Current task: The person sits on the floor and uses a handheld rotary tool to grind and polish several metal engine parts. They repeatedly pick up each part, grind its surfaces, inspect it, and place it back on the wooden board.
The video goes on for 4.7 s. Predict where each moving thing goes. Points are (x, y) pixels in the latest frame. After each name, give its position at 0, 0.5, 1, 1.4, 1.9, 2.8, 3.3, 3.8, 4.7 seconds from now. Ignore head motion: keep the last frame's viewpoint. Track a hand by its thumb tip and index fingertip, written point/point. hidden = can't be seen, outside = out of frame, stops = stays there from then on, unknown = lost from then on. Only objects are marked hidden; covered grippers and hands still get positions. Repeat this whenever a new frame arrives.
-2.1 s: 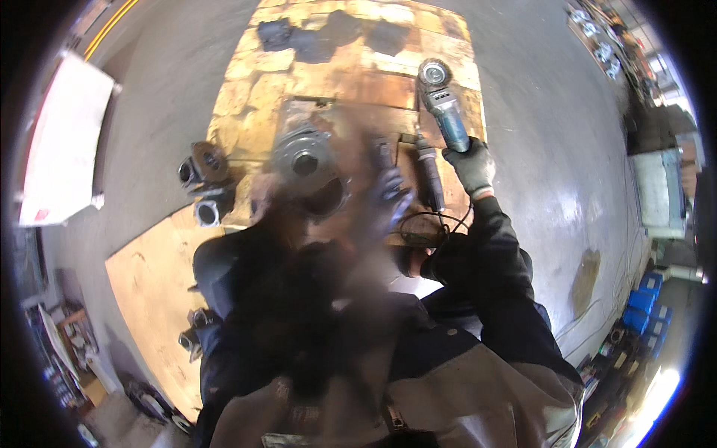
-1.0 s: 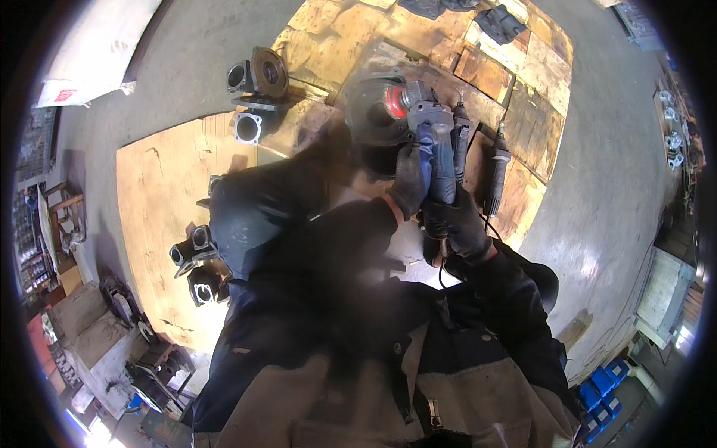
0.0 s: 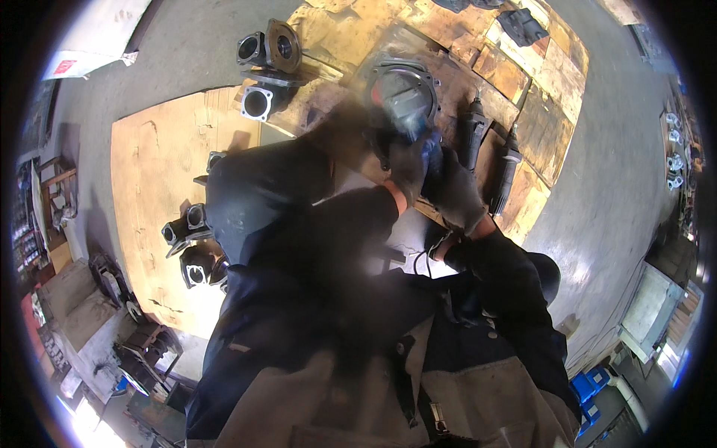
angle grinder with red cup brush: (416, 123) (433, 118) (411, 119) (435, 127) (407, 142) (427, 156) (421, 154) (418, 139) (418, 127)
left hand: (432, 140)/(430, 138) (452, 132)/(446, 133) (433, 141)/(426, 139) (454, 150)/(449, 150) (431, 156)/(425, 152) (444, 182)/(443, 173) (440, 177)/(436, 174) (438, 166)/(433, 159) (441, 146)/(437, 150)
right hand: (420, 176)/(437, 149) (427, 173)/(448, 146) (414, 179)/(433, 149) (429, 186)/(455, 157) (421, 203)/(434, 167) (421, 222)/(442, 191) (420, 217)/(441, 184) (423, 200)/(442, 165) (422, 185)/(442, 164)

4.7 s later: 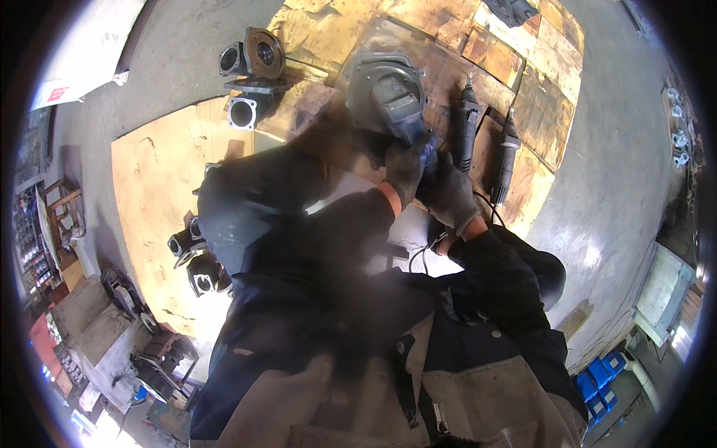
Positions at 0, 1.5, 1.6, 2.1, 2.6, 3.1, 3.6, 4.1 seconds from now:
angle grinder with red cup brush: (407, 121) (407, 152) (399, 158) (429, 140) (406, 136) (422, 120) (407, 122) (406, 118)
left hand: (433, 139)/(430, 143) (435, 177)/(427, 171) (425, 169)/(419, 163) (452, 167)/(441, 158) (431, 153)/(423, 149) (443, 139)/(441, 141) (430, 137)/(428, 137) (432, 139)/(428, 139)
right hand: (415, 180)/(435, 157) (418, 214)/(429, 191) (407, 214)/(421, 183) (425, 204)/(448, 177) (414, 197)/(433, 165) (419, 180)/(444, 153) (411, 180)/(434, 155) (410, 180)/(430, 154)

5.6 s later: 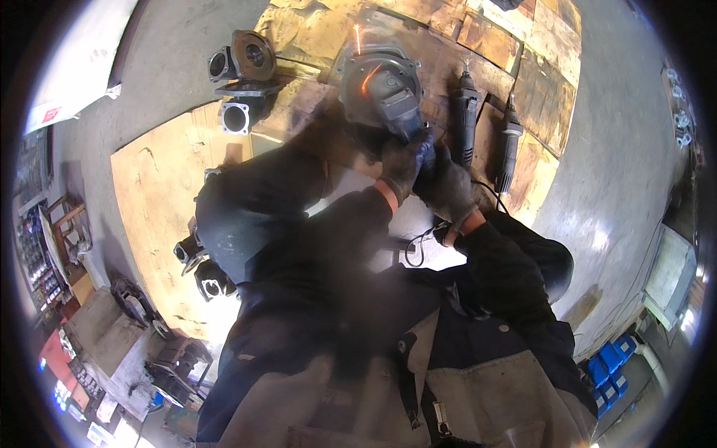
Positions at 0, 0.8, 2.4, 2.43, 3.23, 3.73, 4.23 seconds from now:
angle grinder with red cup brush: (403, 116) (470, 118) (579, 154) (578, 154) (579, 164) (558, 160) (485, 174)
large gray cast engine housing: (379, 87) (379, 87) (405, 109) (407, 107) (326, 54) stops
left hand: (429, 135)/(425, 133) (455, 119)/(473, 123) (411, 77)/(410, 82) (413, 82)/(418, 90) (380, 86)/(377, 79) (391, 110)/(389, 109) (460, 169)/(477, 180)
right hand: (411, 175)/(432, 151) (445, 178)/(466, 163) (562, 178)/(556, 146) (562, 177)/(556, 147) (561, 187)/(553, 163) (538, 187)/(530, 168) (473, 199)/(467, 184)

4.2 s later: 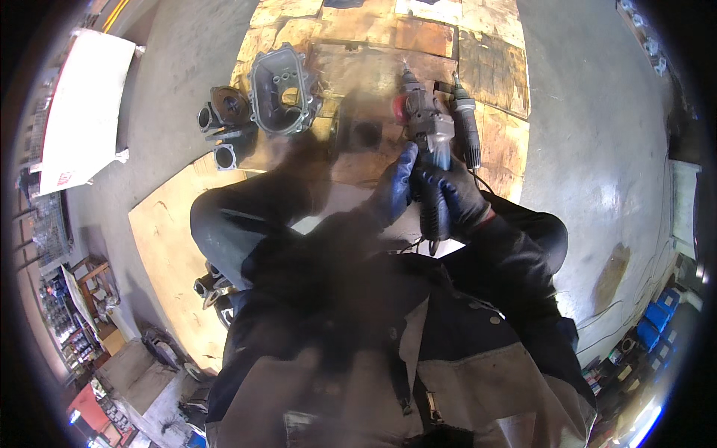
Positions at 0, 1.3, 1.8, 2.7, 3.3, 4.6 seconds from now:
angle grinder with red cup brush: (432, 146) (395, 174) (402, 164) (392, 172) (402, 164) (431, 146)
small dark square-flanged metal part: (362, 134) (362, 134) (362, 134) (362, 134) (362, 134) (350, 150)
left hand: (410, 149)/(430, 154) (407, 186)/(407, 180) (413, 176)/(411, 173) (404, 187)/(402, 185) (409, 178)/(407, 173) (333, 171)/(329, 165)
right hand: (424, 169)/(419, 160) (396, 199)/(398, 183) (401, 187)/(402, 178) (393, 199)/(396, 184) (396, 185)/(399, 174) (412, 174)/(419, 164)

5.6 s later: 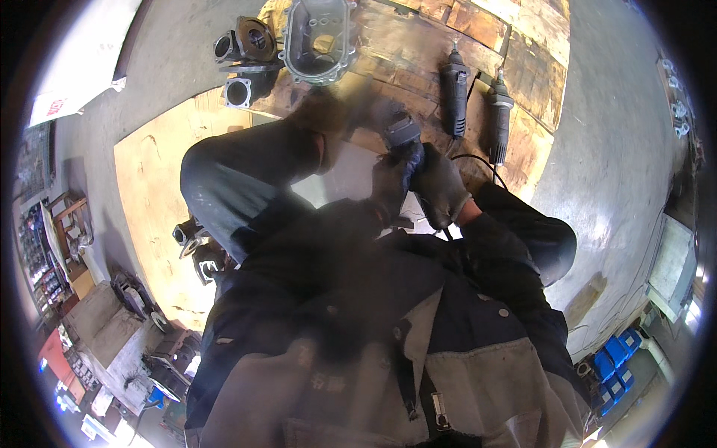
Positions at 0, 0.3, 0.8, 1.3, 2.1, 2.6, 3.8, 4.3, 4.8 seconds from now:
angle grinder with red cup brush: (406, 142) (418, 147) (412, 148) (418, 148) (470, 141) (519, 134) (558, 123) (537, 111) (541, 113)
left hand: (422, 159)/(419, 150) (435, 168)/(436, 158) (435, 167)/(434, 164) (435, 172)/(434, 166) (431, 144)/(449, 144) (441, 150)/(458, 155) (447, 192)/(447, 161) (449, 175)/(447, 148) (461, 180)/(456, 151)
right hand: (404, 176)/(414, 154) (416, 181)/(427, 160) (419, 183)/(427, 163) (419, 183)/(426, 165) (434, 165)/(440, 149) (445, 148)/(448, 134) (528, 135)/(528, 133) (520, 133)/(520, 131) (518, 136)/(529, 141)

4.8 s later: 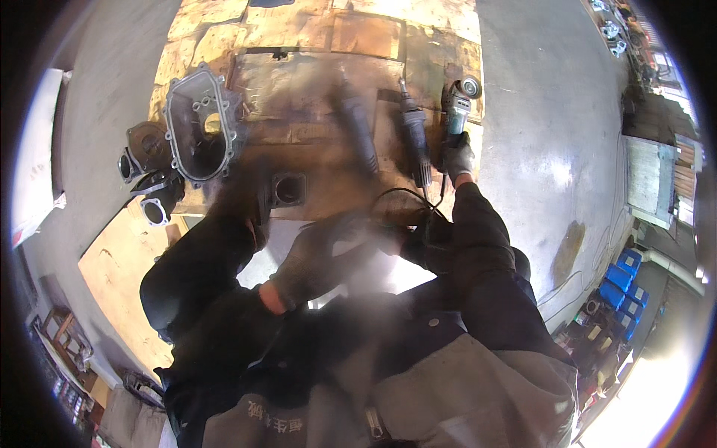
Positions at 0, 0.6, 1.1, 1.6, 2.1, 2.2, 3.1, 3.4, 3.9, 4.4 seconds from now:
angle grinder with red cup brush: (457, 116) (429, 119) stops
black straight die grinder: (357, 128) (355, 121) (330, 209) (314, 255) (300, 230) (297, 231) (283, 229) (272, 239) (274, 236) (277, 235)
left hand: (373, 253)/(364, 214) (371, 256)/(367, 219) (365, 187)/(353, 164) (331, 189)/(349, 181) (318, 174)/(348, 157) (316, 177)/(347, 158) (306, 180)/(338, 160) (299, 182)/(335, 161) (303, 181)/(338, 161) (308, 179)/(341, 160)
right hand: (443, 138)/(458, 137) (351, 150)/(374, 136) (379, 227)/(380, 183) (376, 265)/(357, 207) (352, 241)/(322, 206) (354, 239)/(331, 207) (357, 227)/(316, 190) (352, 234)/(299, 202) (353, 231)/(304, 205) (345, 236)/(312, 207)

